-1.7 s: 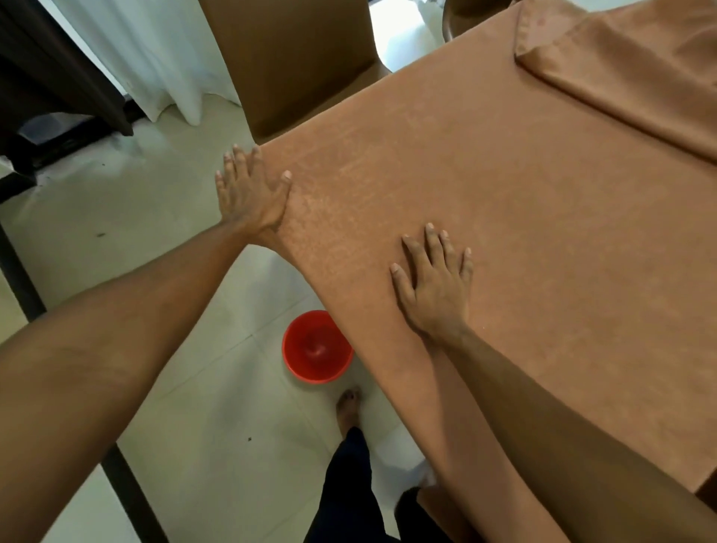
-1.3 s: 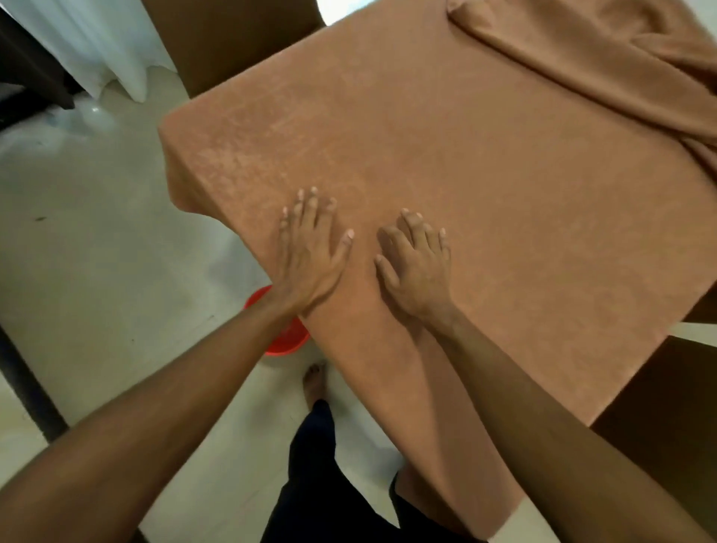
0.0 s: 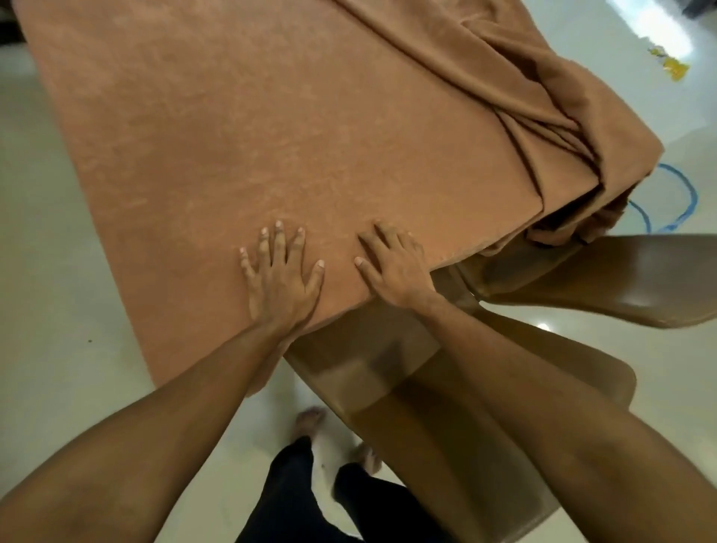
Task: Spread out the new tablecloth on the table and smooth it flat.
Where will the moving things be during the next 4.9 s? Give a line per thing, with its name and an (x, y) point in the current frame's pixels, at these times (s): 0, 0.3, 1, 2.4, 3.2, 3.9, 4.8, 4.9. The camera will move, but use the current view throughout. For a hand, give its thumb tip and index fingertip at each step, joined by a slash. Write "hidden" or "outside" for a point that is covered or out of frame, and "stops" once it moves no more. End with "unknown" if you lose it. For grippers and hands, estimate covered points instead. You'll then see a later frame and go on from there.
orange-brown tablecloth: (336, 134) (348, 130) (465, 120) (546, 82) (574, 65) (555, 65) (578, 28) (567, 28)
left hand: (320, 265)/(299, 233) (319, 263)/(298, 231) (495, 224)/(475, 208) (575, 161)/(546, 147) (580, 157)/(538, 144) (593, 122)/(576, 110) outside/(568, 3) outside/(564, 14)
right hand: (359, 257)/(364, 235) (416, 219)/(415, 199) (553, 195)/(543, 180) (620, 149)/(606, 151) (688, 69)/(681, 53) (669, 58)/(666, 34) (609, 14)/(602, 14) (601, 29)/(591, 27)

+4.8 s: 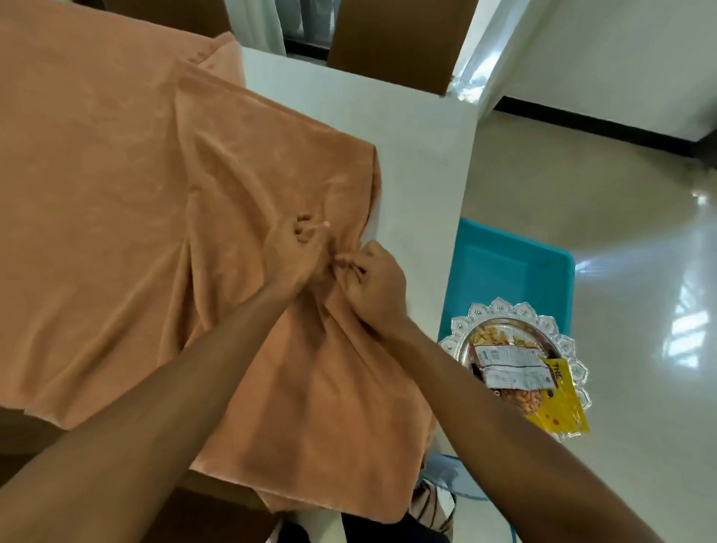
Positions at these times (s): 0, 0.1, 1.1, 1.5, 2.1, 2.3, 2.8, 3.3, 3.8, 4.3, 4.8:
orange-brown tablecloth: (190, 246) (200, 239) (225, 241) (237, 234) (277, 187) (286, 173) (279, 157) (289, 149) (273, 143) (277, 138) (264, 161)
left hand: (326, 222)/(310, 218) (346, 230)/(322, 228) (340, 230)/(341, 246) (358, 228)/(342, 233) (389, 182)/(382, 166) (396, 178)/(390, 152) (422, 142)/(416, 119) (445, 113)/(436, 95) (410, 133)/(404, 108) (427, 121)/(418, 97) (388, 171)/(383, 145)
right hand: (343, 265)/(334, 259) (350, 276)/(340, 265) (474, 194)/(465, 178) (450, 213)/(447, 209) (493, 126)/(488, 113) (435, 149)/(447, 141) (449, 130)/(461, 114) (464, 91)/(465, 99) (440, 120)/(459, 105) (444, 117)/(464, 104) (430, 127)/(453, 117)

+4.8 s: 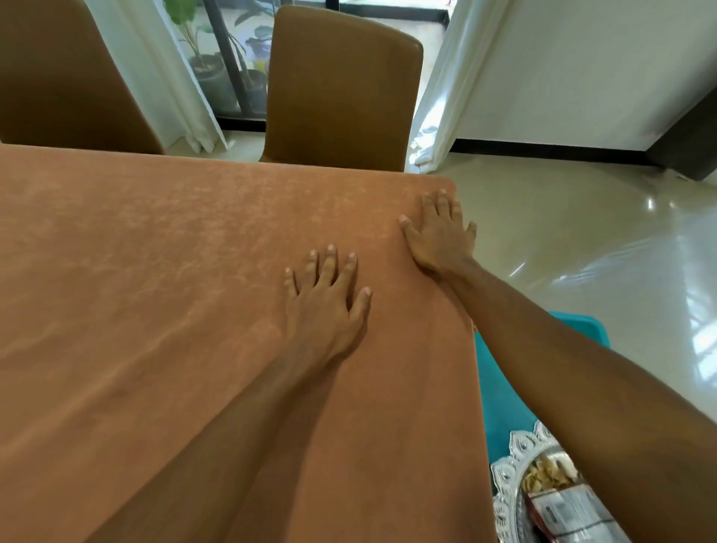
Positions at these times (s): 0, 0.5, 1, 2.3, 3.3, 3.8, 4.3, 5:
orange-brown tablecloth: (190, 308) (114, 431) outside outside outside outside outside (259, 435)
left hand: (365, 288)/(351, 252) (353, 435)/(337, 377) outside outside outside/(170, 517) outside outside (442, 422)/(423, 392)
right hand: (404, 216)/(428, 196) (408, 375)/(428, 336) outside/(449, 542) outside outside outside outside (489, 422)/(461, 414)

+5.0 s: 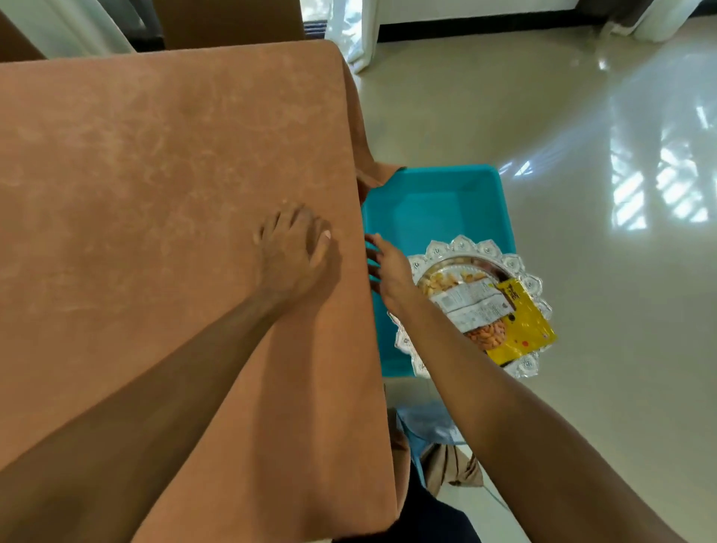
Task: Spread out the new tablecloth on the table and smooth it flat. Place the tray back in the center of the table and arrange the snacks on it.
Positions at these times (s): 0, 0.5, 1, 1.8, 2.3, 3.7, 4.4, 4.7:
orange-brown tablecloth: (174, 252) (208, 173) (197, 181) (173, 186) (121, 284) (244, 238) stops
ornate silver tray: (470, 308) (470, 308) (470, 308) (470, 308) (470, 308) (470, 308) (473, 312) (487, 299)
left hand: (323, 232)/(312, 219) (339, 104)/(323, 82) (340, 104)/(324, 84) (331, 100)/(320, 88) (298, 281)/(283, 245) (444, 314)/(439, 280) (411, 274)/(419, 274) (413, 261)/(418, 261)

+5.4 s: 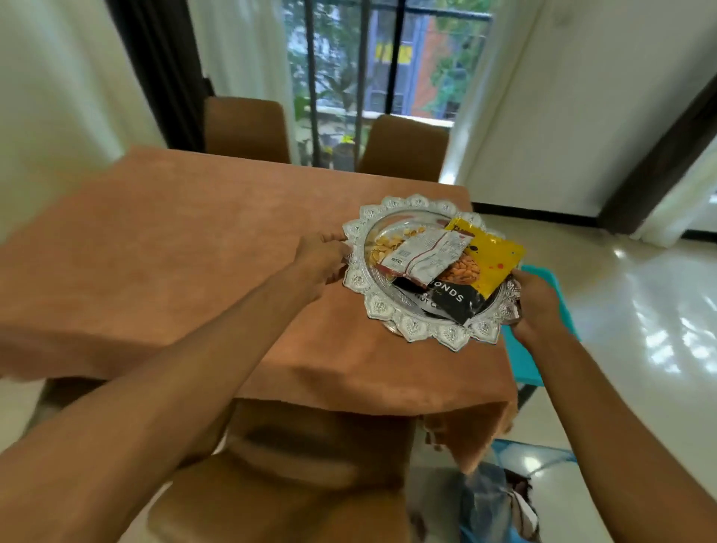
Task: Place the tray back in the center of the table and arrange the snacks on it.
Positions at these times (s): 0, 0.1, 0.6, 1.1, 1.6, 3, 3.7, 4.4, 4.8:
ornate silver tray: (431, 272) (389, 277) (249, 283) (217, 245) (239, 202) (267, 193) (274, 196) stops
yellow-black almond pouch with white snack packet: (450, 266) (450, 266) (450, 266) (450, 266) (450, 266) (281, 173) (245, 161) (203, 116) (208, 112)
loose yellow snack pieces: (387, 246) (387, 246) (387, 246) (387, 246) (387, 246) hidden hidden (233, 174) hidden
left hand: (350, 254)/(355, 240) (301, 267)/(305, 252) (143, 300)/(139, 282) (133, 242)/(136, 227) (173, 199)/(173, 185) (268, 173)/(266, 163) (235, 168)/(246, 168) (205, 145)/(215, 128) (209, 141)/(218, 126)
right hand: (505, 273)/(495, 269) (461, 271)/(453, 268) (318, 262)/(313, 262) (277, 240)/(273, 238) (292, 196)/(288, 194) (300, 173)/(298, 189) (279, 198)/(277, 189) (249, 172)/(265, 173) (237, 189)/(235, 191)

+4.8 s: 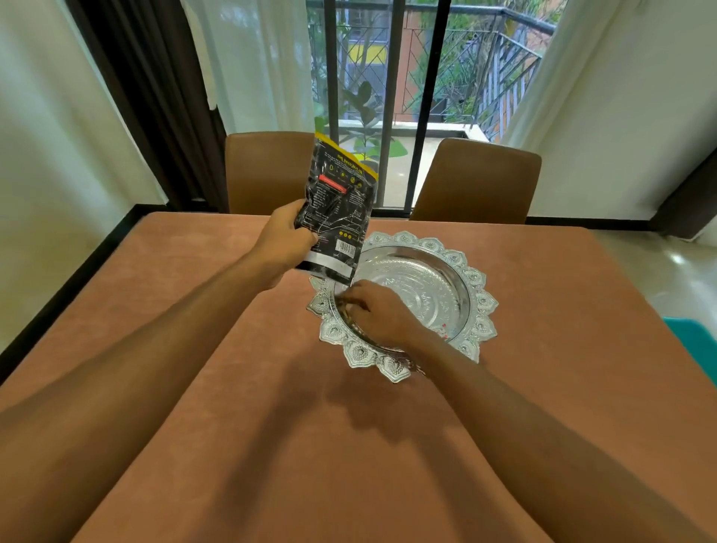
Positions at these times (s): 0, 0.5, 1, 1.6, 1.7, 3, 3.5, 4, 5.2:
yellow-black almond pouch with white snack packet: (336, 208) (421, 245) (416, 283) (416, 283) (417, 283) (409, 283) stops
left hand: (311, 239)/(328, 216) (378, 253)/(411, 238) (370, 290)/(406, 275) (371, 287)/(397, 273) (376, 287)/(395, 273) (340, 329)/(357, 321) (351, 346)/(365, 338) (364, 350)/(377, 348) (419, 311)/(433, 305)
right hand: (352, 305)/(343, 302) (360, 321)/(356, 325) (345, 326)/(345, 320) (327, 314)/(356, 299) (330, 314)/(351, 304) (356, 322)/(373, 340) (375, 305)/(399, 333) (408, 293)/(422, 323) (435, 317)/(433, 320)

